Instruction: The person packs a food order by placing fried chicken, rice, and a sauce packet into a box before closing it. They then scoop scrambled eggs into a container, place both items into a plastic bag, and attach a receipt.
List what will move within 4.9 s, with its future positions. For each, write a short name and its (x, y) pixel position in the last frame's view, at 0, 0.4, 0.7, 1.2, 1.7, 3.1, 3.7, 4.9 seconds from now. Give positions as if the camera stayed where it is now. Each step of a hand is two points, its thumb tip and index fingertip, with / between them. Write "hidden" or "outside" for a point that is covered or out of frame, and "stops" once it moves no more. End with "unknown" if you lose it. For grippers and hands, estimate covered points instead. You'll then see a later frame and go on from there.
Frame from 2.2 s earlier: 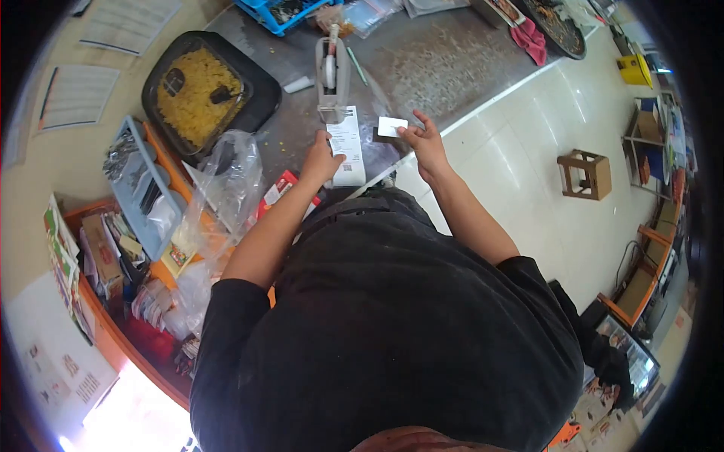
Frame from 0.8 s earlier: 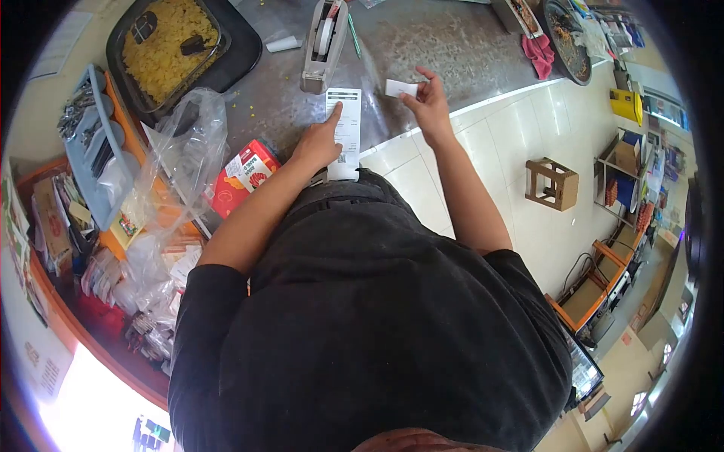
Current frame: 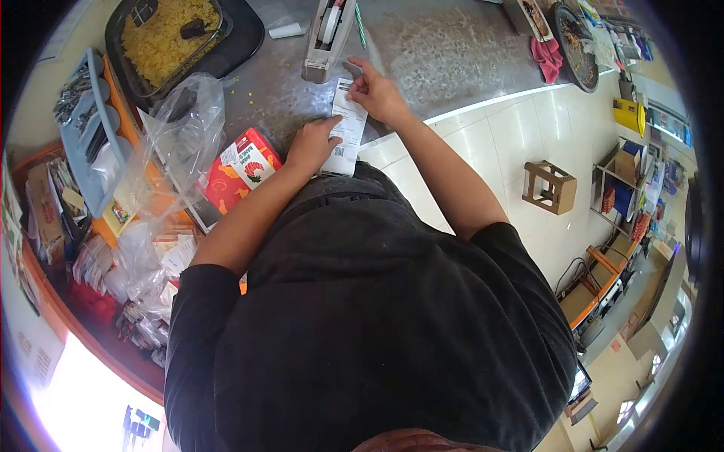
long printed receipt: (346, 128) (345, 128) (347, 130) (346, 117) (392, 20) outside stops
red food box: (242, 171) (242, 171) (242, 171) (242, 171) (242, 171) (183, 143) (185, 110) (213, 89)
clear plastic carrier bag: (181, 138) (181, 138) (181, 138) (181, 138) (181, 138) (182, 153) (198, 180) (196, 157)
left hand: (340, 140)/(340, 119) (340, 141)/(339, 118) (338, 140)/(341, 104) (341, 131)/(334, 99) (340, 120)/(320, 65) (154, 180)/(144, 182) (154, 179)/(174, 179) (140, 151)/(143, 141)
right hand: (351, 97)/(353, 63) (352, 98)/(346, 70) (349, 101)/(345, 74) (377, 98)/(399, 78) (407, 12)/outside (183, 150)/(185, 123) (173, 108)/(203, 86) (274, 62)/(207, 70)

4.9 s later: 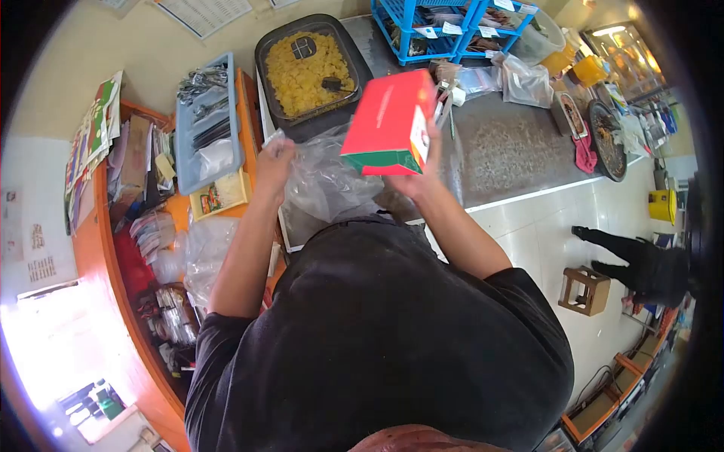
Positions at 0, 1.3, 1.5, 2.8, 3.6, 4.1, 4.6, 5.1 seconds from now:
red food box: (390, 122) (339, 165) (360, 160) (353, 177) (322, 194) (262, 229) (238, 245) (235, 247)
clear plastic carrier bag: (326, 175) (342, 175) (328, 176) (360, 174) (335, 182) (281, 221) (264, 231) (264, 239)
clear disposable plastic glove: hidden hidden hidden hidden hidden (195, 172) (202, 161) (183, 159)
left hand: (290, 146)/(294, 141) (296, 191)/(303, 175) (273, 201)/(268, 178) (303, 147)/(299, 145) (288, 202)/(284, 174) (254, 254)/(240, 245) (234, 265)/(224, 256) (231, 264)/(221, 256)
right hand: (430, 121)/(382, 111) (340, 188)/(317, 159) (360, 185)/(335, 155) (415, 197)/(418, 186) (374, 148)/(361, 146) (212, 168)/(209, 152) (196, 146)/(197, 141) (178, 146)/(179, 141)

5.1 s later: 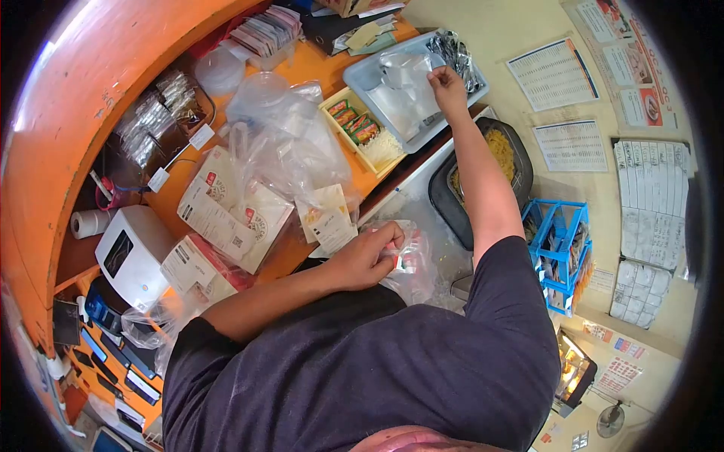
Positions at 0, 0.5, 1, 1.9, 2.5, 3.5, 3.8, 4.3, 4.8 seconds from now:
red food box: (405, 251) (396, 258) (396, 261) (420, 262) (454, 294) (495, 344) (505, 357) (510, 303) (529, 326)
clear plastic carrier bag: (407, 262) (399, 270) (398, 271) (407, 255) (463, 296) (513, 340) (506, 348) (513, 285) (530, 317)
clear disposable plastic glove: (407, 81) (412, 86) (431, 76) (394, 248) hidden hidden hidden hidden hidden
left hand: (390, 259)/(397, 244) (384, 265)/(391, 249) (388, 266)/(395, 250) (393, 249)/(402, 224) (438, 269)/(456, 251) (491, 349)/(495, 334) (488, 341)/(480, 339) (540, 258)/(529, 269) (542, 310)/(555, 292)
right hand: (424, 76)/(429, 76) (428, 73)/(434, 79) (456, 54)/(461, 62) (396, 260)/(397, 247) (488, 317)/(499, 319) (514, 340)/(541, 324) (549, 326)/(570, 304) (475, 321)/(516, 320) (494, 298)/(474, 269)

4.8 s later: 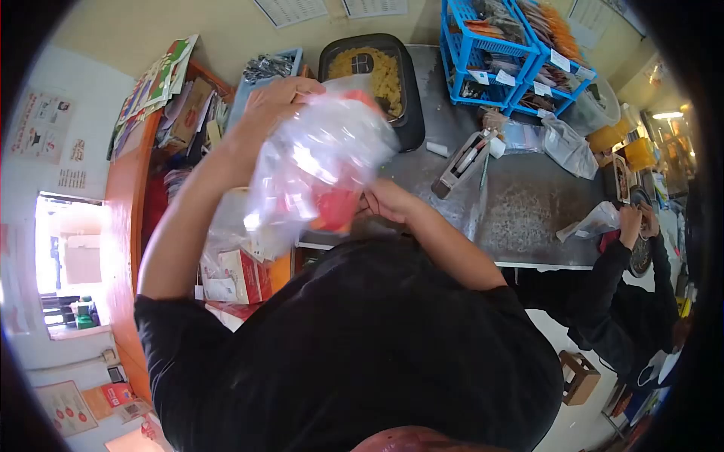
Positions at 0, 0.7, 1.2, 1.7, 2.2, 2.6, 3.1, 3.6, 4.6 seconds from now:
red food box: (339, 164) (314, 151) (305, 216) (306, 217) (311, 206) (315, 199) (323, 209) (319, 202) (319, 202)
clear plastic carrier bag: (320, 158) (349, 190) (342, 220) (338, 216) (340, 217) (331, 220) (325, 203) (306, 203) (307, 207)
left hand: (309, 139)/(314, 104) (326, 166)/(319, 141) (335, 216)/(336, 209) (330, 212)/(332, 208) (330, 221)/(335, 212) (321, 216)/(326, 211) (319, 208)/(319, 200) (319, 205)/(324, 206) (322, 210)/(327, 208)
right hand: (350, 175)/(340, 171) (362, 174)/(343, 179) (316, 164)/(319, 159) (247, 172)/(247, 172) (341, 173)/(346, 176) (342, 213)/(346, 210) (340, 206)/(339, 196) (326, 211)/(324, 208) (328, 205)/(327, 207)

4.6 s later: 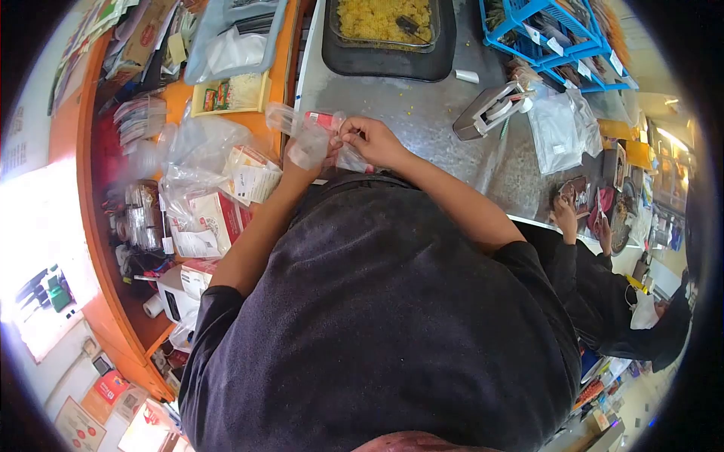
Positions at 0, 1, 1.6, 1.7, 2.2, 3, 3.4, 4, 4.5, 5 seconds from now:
clear plastic carrier bag: (313, 138) (321, 152) (330, 156) (333, 158) (341, 162) (323, 146) (336, 144) (316, 138) (307, 139) (324, 145)
left hand: (333, 141)/(336, 139) (332, 155)/(330, 147) (336, 156)/(338, 141) (337, 157)/(343, 139) (335, 157)/(344, 139) (335, 151)/(333, 140) (341, 142)/(341, 135) (341, 141)/(339, 134) (344, 140)/(343, 133) (364, 147)/(369, 139)
right hand: (344, 137)/(344, 139) (348, 138)/(345, 138) (346, 134)/(344, 131) (346, 135)/(344, 132) (347, 137)/(350, 138) (339, 136)/(339, 135) (350, 129)/(352, 130) (352, 136)/(352, 134) (356, 136)/(358, 139) (383, 146)/(386, 150)

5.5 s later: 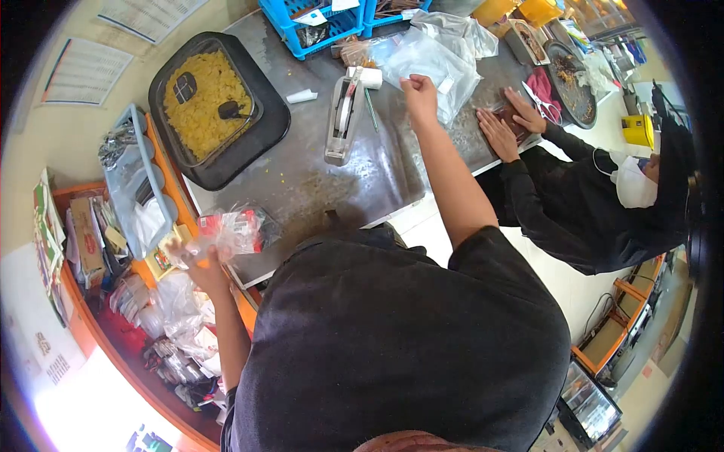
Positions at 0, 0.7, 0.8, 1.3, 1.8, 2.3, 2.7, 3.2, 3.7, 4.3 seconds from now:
long printed receipt: (369, 77) (333, 133) (325, 144) (286, 191) (277, 188) (297, 181) (299, 188) (304, 239) (300, 213) (309, 239)
left hand: (213, 244)/(178, 241) (323, 187)/(301, 151) (306, 190)/(295, 165) (250, 265)/(248, 251) (238, 265)/(225, 247) (248, 260)/(240, 241) (243, 256)/(245, 251) (251, 273)/(246, 256) (236, 277)/(235, 266) (245, 275)/(246, 267)
right hand: (399, 80)/(404, 78) (332, 172)/(336, 137) (320, 191)/(321, 158) (260, 250)/(263, 206) (243, 241)/(250, 193) (270, 208)/(287, 170) (265, 216)/(290, 166) (268, 290)/(252, 262) (275, 259)/(260, 243) (256, 269)/(262, 258)

